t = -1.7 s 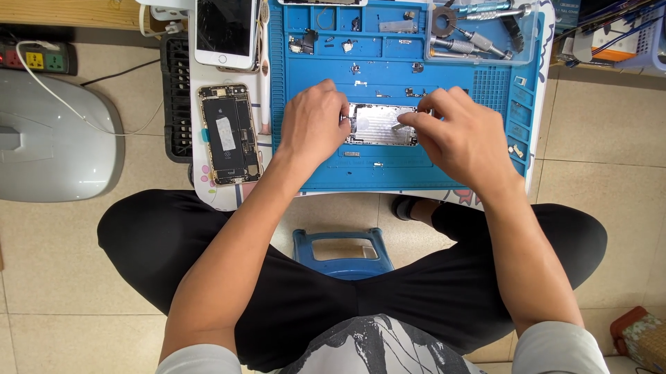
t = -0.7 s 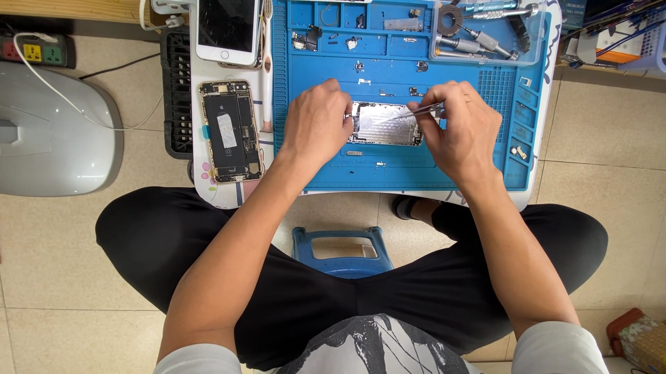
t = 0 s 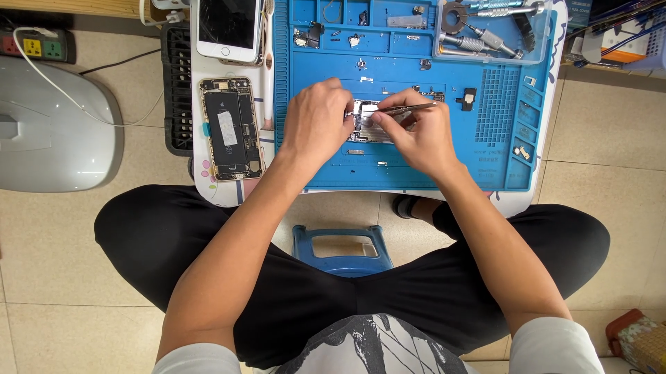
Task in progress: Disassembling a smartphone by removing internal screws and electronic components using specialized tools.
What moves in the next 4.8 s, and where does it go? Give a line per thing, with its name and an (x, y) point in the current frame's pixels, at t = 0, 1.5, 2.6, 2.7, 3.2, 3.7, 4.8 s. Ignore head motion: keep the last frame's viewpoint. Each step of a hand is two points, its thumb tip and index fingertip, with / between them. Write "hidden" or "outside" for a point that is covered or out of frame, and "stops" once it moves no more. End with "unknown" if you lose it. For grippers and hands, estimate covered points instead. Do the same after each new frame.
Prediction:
metal tweezers: (403, 108) (390, 111) (392, 110) (393, 110) (393, 110) (418, 96) (462, 135)
left hand: (344, 116)/(347, 115) (344, 117)/(347, 113) (343, 116)/(348, 112) (343, 117)/(348, 113) (343, 117)/(347, 112) (357, 103)/(363, 106) (397, 111)/(397, 107)
right hand: (376, 117)/(381, 110) (366, 111)/(365, 110) (366, 110)/(366, 110) (366, 110)/(366, 110) (367, 110)/(367, 110) (385, 102)/(388, 99) (420, 117)/(415, 119)

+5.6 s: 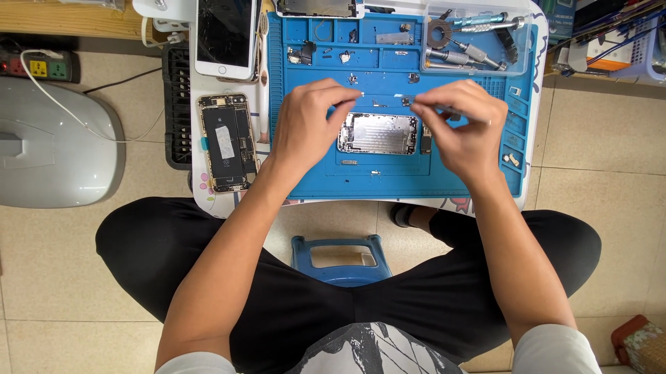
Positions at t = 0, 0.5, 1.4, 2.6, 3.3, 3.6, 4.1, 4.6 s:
metal tweezers: (450, 112) (430, 86) (382, 123) (379, 122) (380, 118) (380, 117) (447, 79) (438, 80)
left hand: (347, 100)/(362, 97) (330, 101)/(346, 98) (329, 121)/(334, 112) (329, 124)/(334, 112) (332, 130)/(335, 113) (332, 130)/(336, 113) (341, 128)/(337, 110) (341, 128)/(338, 110)
right hand: (415, 99)/(413, 100) (410, 84)/(408, 80) (358, 129)/(358, 124) (355, 130)/(354, 127) (353, 129)/(355, 126) (353, 129)/(355, 126) (420, 73)/(418, 74) (412, 76)/(409, 78)

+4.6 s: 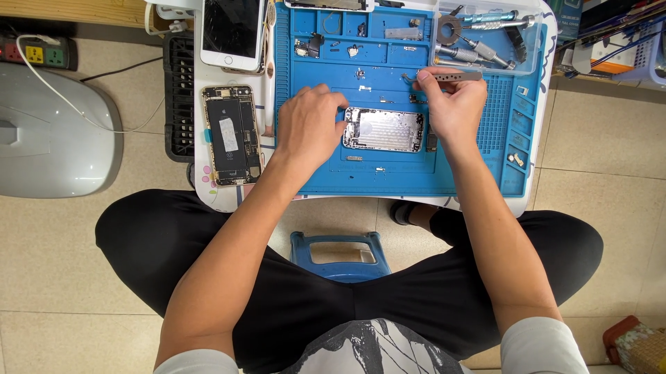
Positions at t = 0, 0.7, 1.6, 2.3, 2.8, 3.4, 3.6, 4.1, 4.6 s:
metal tweezers: (447, 77) (442, 79) (408, 105) (399, 107) (403, 105) (428, 98) (411, 130) (397, 144) (433, 124)
black flex cable: (356, 129) (356, 129) (356, 129) (359, 126) (361, 120) (378, 92) (376, 87) (373, 89) (322, 86)
left hand: (347, 124)/(345, 105) (347, 124)/(345, 105) (340, 125)/(344, 108) (340, 125)/(344, 109) (339, 125)/(344, 109) (354, 107)/(355, 92) (360, 77)/(370, 93) (363, 93)/(369, 92) (313, 86)/(311, 89)
right hand: (421, 72)/(418, 74) (423, 73)/(420, 76) (382, 113)/(381, 110) (373, 117)/(369, 115) (376, 111)/(372, 112) (395, 91)/(392, 89) (394, 99)/(384, 104) (383, 110)/(375, 113) (409, 93)/(409, 91)

